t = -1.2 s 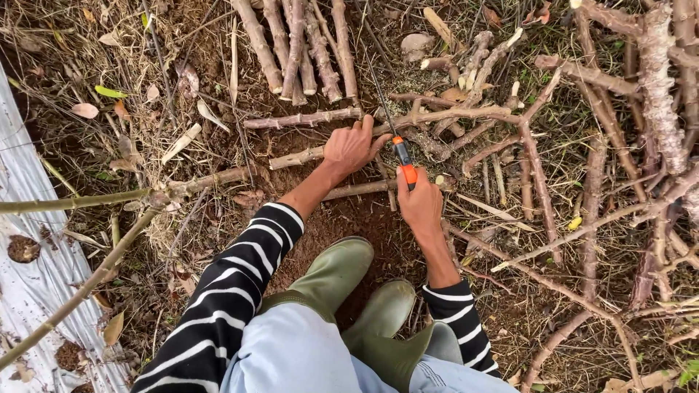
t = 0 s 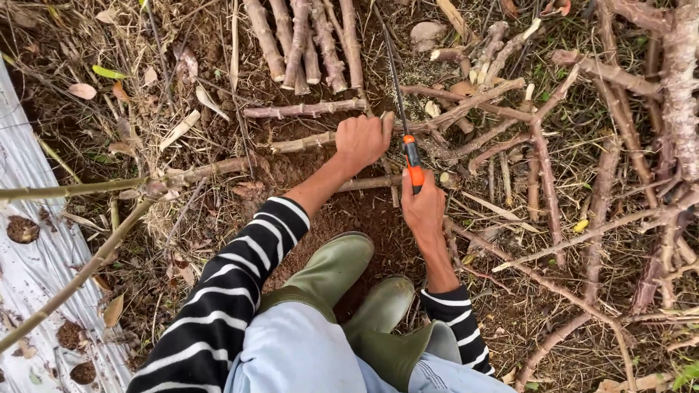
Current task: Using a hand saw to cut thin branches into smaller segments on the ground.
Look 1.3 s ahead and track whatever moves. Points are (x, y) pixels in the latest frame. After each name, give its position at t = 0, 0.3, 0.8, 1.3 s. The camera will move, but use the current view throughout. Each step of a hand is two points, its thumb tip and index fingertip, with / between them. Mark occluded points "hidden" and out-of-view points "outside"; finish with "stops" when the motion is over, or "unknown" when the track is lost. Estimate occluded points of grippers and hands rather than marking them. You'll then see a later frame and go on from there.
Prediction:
hand saw with orange and black handle: (407, 133) (414, 160) (416, 205) (413, 179)
right hand: (406, 174)/(410, 181) (414, 204)/(417, 207) (412, 252)/(417, 255) (411, 220)/(414, 225)

